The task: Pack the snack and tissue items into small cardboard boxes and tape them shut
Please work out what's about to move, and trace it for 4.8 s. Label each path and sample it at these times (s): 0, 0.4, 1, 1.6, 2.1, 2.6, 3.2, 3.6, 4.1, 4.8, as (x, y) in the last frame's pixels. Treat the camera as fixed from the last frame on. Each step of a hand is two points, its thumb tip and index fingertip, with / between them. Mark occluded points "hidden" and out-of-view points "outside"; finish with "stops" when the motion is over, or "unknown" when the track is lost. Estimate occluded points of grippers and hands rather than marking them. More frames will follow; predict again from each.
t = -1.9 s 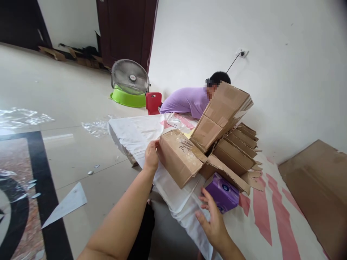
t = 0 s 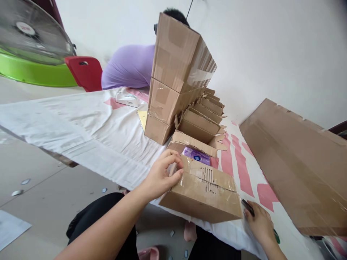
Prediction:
small cardboard box with printed stamp: (202, 191) (202, 193) (198, 201) (197, 199) (197, 195) (198, 196) (196, 197) (196, 196) (201, 192) (202, 192)
green utility knife: (261, 222) (263, 206) (209, 175) (230, 183) (255, 193) (257, 219) (254, 212) (253, 207) (251, 201) (251, 201)
left hand: (183, 169)/(182, 169) (182, 173)/(187, 168) (180, 175)/(190, 164) (181, 175)/(190, 165) (183, 173)/(191, 164) (184, 171)/(191, 163) stops
right hand: (246, 207)/(246, 201) (254, 199)/(256, 194) (192, 174)/(192, 174) (205, 182)/(208, 184) (239, 184)/(241, 191) (240, 190)/(237, 184) (201, 172)/(202, 176) (206, 173)/(208, 180) (266, 208)/(268, 215) (250, 193)/(247, 189)

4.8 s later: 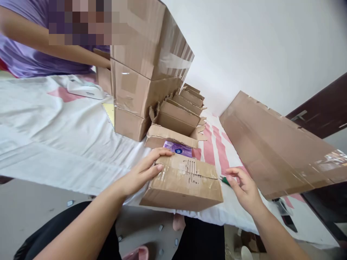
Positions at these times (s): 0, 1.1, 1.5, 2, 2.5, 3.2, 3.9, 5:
small cardboard box with printed stamp: (184, 183) (181, 186) (184, 186) (182, 185) (182, 188) (178, 189) (185, 194) (187, 197)
left hand: (163, 164)/(171, 154) (162, 166)/(172, 156) (159, 170)/(171, 150) (154, 152)/(152, 157) (157, 158)/(164, 156) (160, 171)/(166, 143) (163, 192)/(172, 150) (157, 231)/(172, 152)
right hand: (228, 177)/(225, 174) (240, 193)/(241, 199) (236, 215)/(239, 215) (239, 204)/(237, 205) (246, 197)/(230, 196) (203, 200)/(197, 186) (204, 190)/(195, 181) (202, 188)/(201, 193)

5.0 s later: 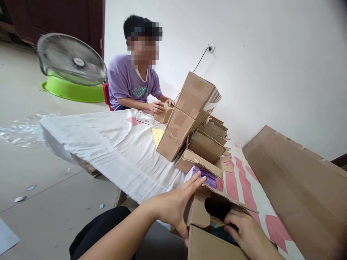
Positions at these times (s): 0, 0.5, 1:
small cardboard box with printed stamp: (216, 225) (214, 217) (213, 210)
turquoise snack bag: (220, 227) (220, 218) (219, 205)
left hand: (187, 253)/(203, 176) (190, 227)/(202, 173) (190, 215)/(195, 163)
right hand: (227, 225)/(225, 230) (222, 215)/(221, 220) (220, 203)/(220, 210)

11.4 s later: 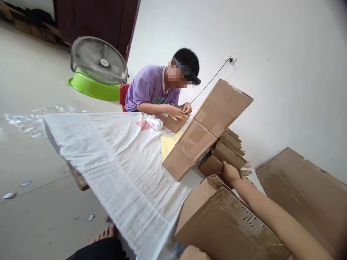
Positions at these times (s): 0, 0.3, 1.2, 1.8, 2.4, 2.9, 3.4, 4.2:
small cardboard box with printed stamp: hidden (224, 226) (231, 206) stops
turquoise snack bag: hidden hidden (214, 255) (210, 248) (212, 244) (264, 198) (228, 218) (207, 219)
right hand: (219, 173)/(221, 166) (221, 177)/(220, 162) (243, 259)/(234, 254) outside/(232, 256) outside/(230, 248) (270, 218)/(277, 201) (220, 239)/(246, 232) (212, 234)/(221, 228)

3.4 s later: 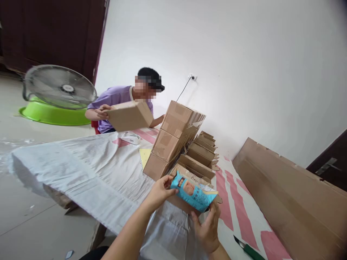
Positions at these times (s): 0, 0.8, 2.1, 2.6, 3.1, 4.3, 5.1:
green utility knife: (250, 250) (250, 250) (250, 250) (250, 250) (250, 250) (182, 204) (209, 227)
turquoise snack bag: (193, 192) (184, 203) (181, 211) (181, 211) hidden hidden hidden
small cardboard box with glossy tape: (129, 116) (129, 116) hidden (119, 209) (178, 230) (178, 225) (181, 229)
left hand: (178, 190)/(175, 184) (167, 199)/(166, 180) (84, 178)/(91, 182) (72, 174)/(81, 177) (159, 200)/(160, 202) (163, 199)/(169, 197) (165, 201)/(169, 200)
right hand: (193, 212)/(208, 199) (190, 214)/(197, 208) unknown

